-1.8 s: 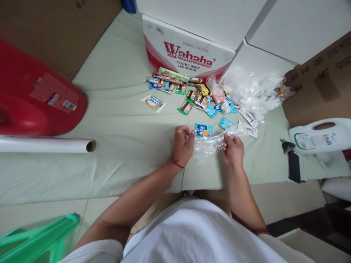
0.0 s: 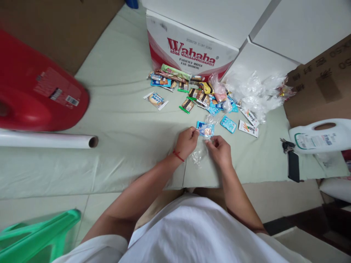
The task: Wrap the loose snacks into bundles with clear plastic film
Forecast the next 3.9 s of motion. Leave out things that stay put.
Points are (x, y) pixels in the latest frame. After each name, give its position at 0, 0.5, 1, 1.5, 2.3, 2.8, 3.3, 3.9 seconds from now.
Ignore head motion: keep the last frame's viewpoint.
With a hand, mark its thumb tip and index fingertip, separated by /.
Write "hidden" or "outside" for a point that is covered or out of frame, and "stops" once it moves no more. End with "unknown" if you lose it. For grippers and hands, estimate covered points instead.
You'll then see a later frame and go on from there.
clear plastic film sheet: (203, 141) (203, 142) (203, 142) (203, 141) (207, 141) (205, 151) (203, 160) (210, 155)
left hand: (198, 130)/(197, 138) (198, 130)/(196, 138) (198, 130)/(196, 138) (201, 134)/(196, 136) (194, 129)/(192, 128) (200, 126)/(195, 120) (205, 138)/(199, 140) (205, 137)/(198, 139)
right hand: (207, 140)/(210, 141) (211, 140)/(212, 143) (211, 138)/(210, 140) (210, 136)/(209, 137) (225, 127)/(228, 131) (220, 137)/(220, 135) (228, 129)/(230, 125) (218, 133)/(216, 132)

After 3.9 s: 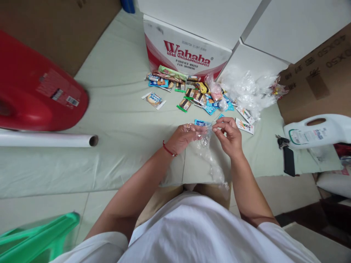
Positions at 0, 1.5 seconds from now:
clear plastic film sheet: (207, 150) (201, 139)
left hand: (201, 133)/(196, 135) (174, 139)/(171, 142)
right hand: (214, 129)/(212, 128) (229, 123)/(227, 126)

